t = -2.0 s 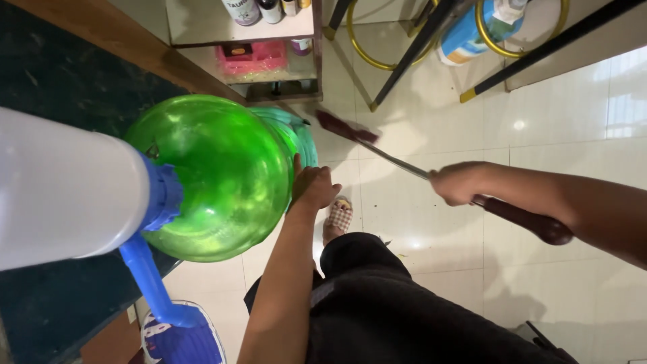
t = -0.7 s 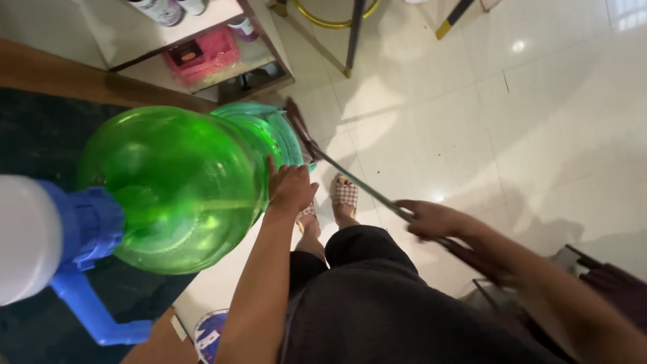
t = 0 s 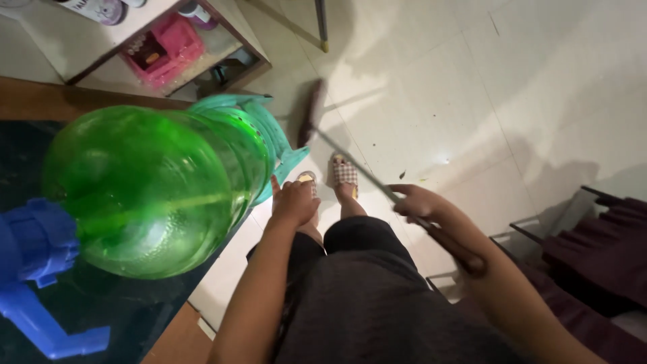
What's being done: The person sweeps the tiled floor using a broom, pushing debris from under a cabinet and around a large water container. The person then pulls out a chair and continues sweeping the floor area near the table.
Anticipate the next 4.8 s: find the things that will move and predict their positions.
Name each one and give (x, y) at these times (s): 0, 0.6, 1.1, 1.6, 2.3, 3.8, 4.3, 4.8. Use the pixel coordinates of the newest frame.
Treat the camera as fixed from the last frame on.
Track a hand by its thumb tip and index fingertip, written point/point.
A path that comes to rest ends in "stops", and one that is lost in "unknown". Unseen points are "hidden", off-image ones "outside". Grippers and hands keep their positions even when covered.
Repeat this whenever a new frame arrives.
maroon broom with metal handle: (364, 172) (353, 181) (422, 182) (346, 231) (371, 248) (487, 251) (364, 292) (437, 243)
left hand: (318, 201)/(310, 188) (313, 217)/(303, 218) (305, 226)/(294, 219) (305, 240)/(299, 228) (318, 248)/(316, 233) (348, 328)/(341, 320) (343, 330)/(335, 324) (322, 335)/(310, 320)
right hand: (397, 210)/(390, 189) (378, 224)/(375, 200) (428, 220)/(432, 203) (374, 280)/(371, 253) (396, 299)/(391, 269) (506, 294)/(498, 268) (404, 331)/(389, 304) (459, 282)/(456, 260)

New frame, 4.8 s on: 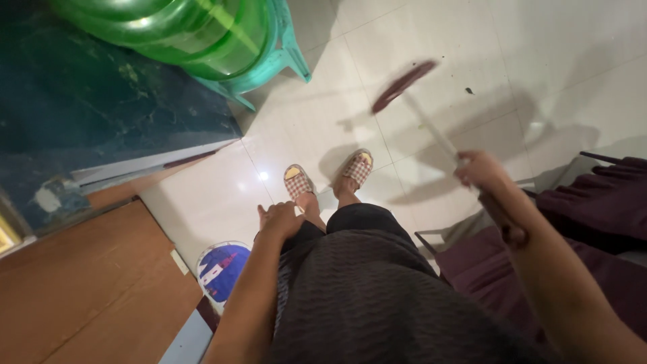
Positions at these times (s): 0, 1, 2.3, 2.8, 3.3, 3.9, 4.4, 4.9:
maroon broom with metal handle: (438, 135) (321, 161) (348, 157) (405, 158) (283, 194) (353, 171) (437, 113) (385, 83)
left hand: (304, 216)/(293, 206) (292, 224)/(283, 214) (296, 225)/(284, 216) (300, 218)/(288, 214) (297, 215)/(283, 216) (314, 211)/(304, 208) (327, 190)/(320, 193) (346, 186)/(333, 178)
right hand: (457, 175)/(455, 157) (353, 191)/(347, 182) (382, 187)/(377, 171) (422, 204)/(423, 177) (315, 220)/(307, 209) (388, 182)/(383, 188) (445, 148)/(439, 143) (400, 109)/(404, 115)

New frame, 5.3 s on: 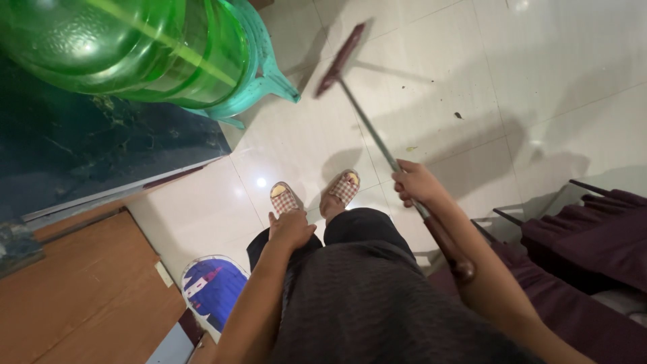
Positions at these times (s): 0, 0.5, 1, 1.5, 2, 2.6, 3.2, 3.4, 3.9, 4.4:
maroon broom with metal handle: (375, 135) (377, 130) (374, 145) (328, 154) (326, 186) (269, 167) (258, 188) (288, 194) (289, 219) (388, 183)
left hand: (315, 227)/(305, 215) (315, 210)/(303, 198) (302, 219)/(293, 207) (280, 226)/(272, 217) (262, 242)/(255, 231) (250, 241)/(244, 229) (252, 236)/(245, 225) (253, 236)/(246, 226) (260, 251)/(252, 242) (266, 232)/(257, 224)
right hand: (394, 175)/(388, 164) (386, 167)/(386, 168) (383, 184)/(386, 177) (348, 187)/(347, 184) (346, 229)/(348, 216) (287, 199)/(287, 203) (286, 222)/(284, 224) (308, 222)/(307, 225) (312, 254)/(313, 247) (400, 213)/(402, 206)

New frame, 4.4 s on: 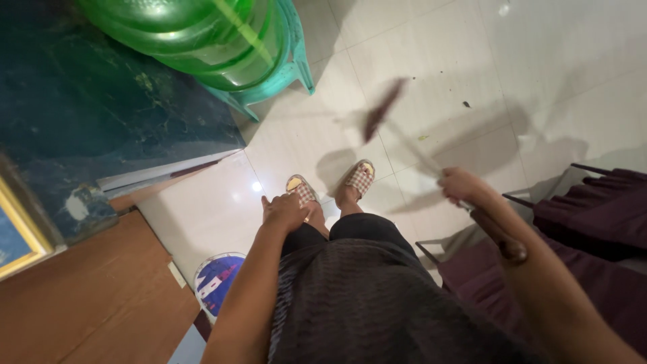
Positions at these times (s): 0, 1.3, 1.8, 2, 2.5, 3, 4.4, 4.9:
maroon broom with metal handle: (423, 158) (380, 112) (476, 76) (478, 54) outside outside outside outside
left hand: (310, 208)/(297, 202) (350, 205)/(336, 198) (361, 160)/(345, 150) (365, 125)/(350, 103) (358, 7)/outside outside outside outside
right hand: (437, 185)/(437, 180) (402, 144)/(400, 145) (473, 106)/(470, 108) (504, 86)/(486, 90) (471, 13)/(461, 23) outside (529, 10)/(528, 21) outside

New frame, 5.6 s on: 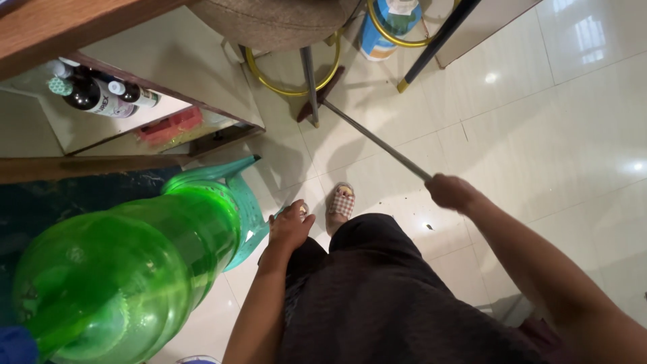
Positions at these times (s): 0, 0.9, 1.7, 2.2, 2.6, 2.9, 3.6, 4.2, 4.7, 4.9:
maroon broom with metal handle: (382, 144) (422, 193) (408, 179) (412, 188) (409, 146) (403, 125) (406, 187) (365, 117) (413, 192) (424, 206)
left hand: (313, 216)/(302, 202) (329, 227)/(319, 208) (327, 233)/(319, 216) (327, 231)/(320, 214) (329, 232)/(321, 215) (325, 232)/(318, 214) (336, 234)/(328, 216) (317, 235)/(308, 219) (335, 221)/(326, 203) (347, 220)/(336, 200)
right hand: (440, 195)/(439, 188) (458, 250)/(463, 258) (429, 231)/(434, 255) (444, 250)/(447, 265) (419, 189)/(414, 208) (409, 164)/(406, 182) (427, 240)/(429, 256) (390, 161)/(393, 181) (449, 251)/(452, 265) (459, 261)/(464, 273)

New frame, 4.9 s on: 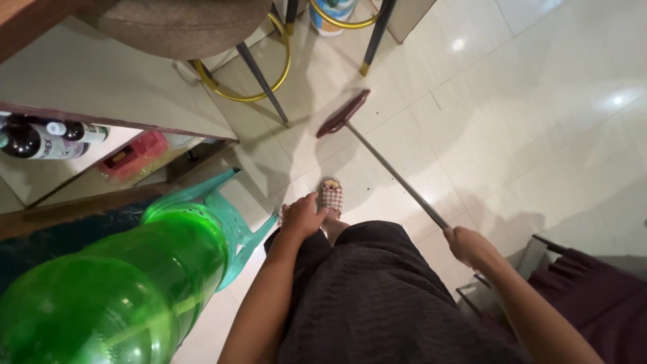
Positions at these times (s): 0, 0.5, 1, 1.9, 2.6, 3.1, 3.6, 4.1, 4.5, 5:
maroon broom with metal handle: (401, 181) (327, 125) (318, 118) (377, 121) (373, 161) (380, 127) (380, 128) (370, 142) (373, 157) (380, 160)
left hand: (327, 210)/(314, 193) (293, 232)/(281, 220) (294, 237)/(278, 226) (312, 217)/(301, 201) (310, 222)/(298, 205) (305, 226)/(292, 209) (306, 234)/(293, 217) (312, 216)/(299, 200) (303, 231)/(291, 217) (324, 212)/(312, 197)
right hand: (446, 228)/(454, 239) (369, 152)/(382, 166) (359, 139)/(375, 154) (417, 165)/(427, 187) (402, 209)/(411, 231) (411, 166)/(423, 189) (410, 166)/(419, 187) (412, 186)/(426, 204) (411, 204)/(418, 216) (431, 207)/(442, 220)

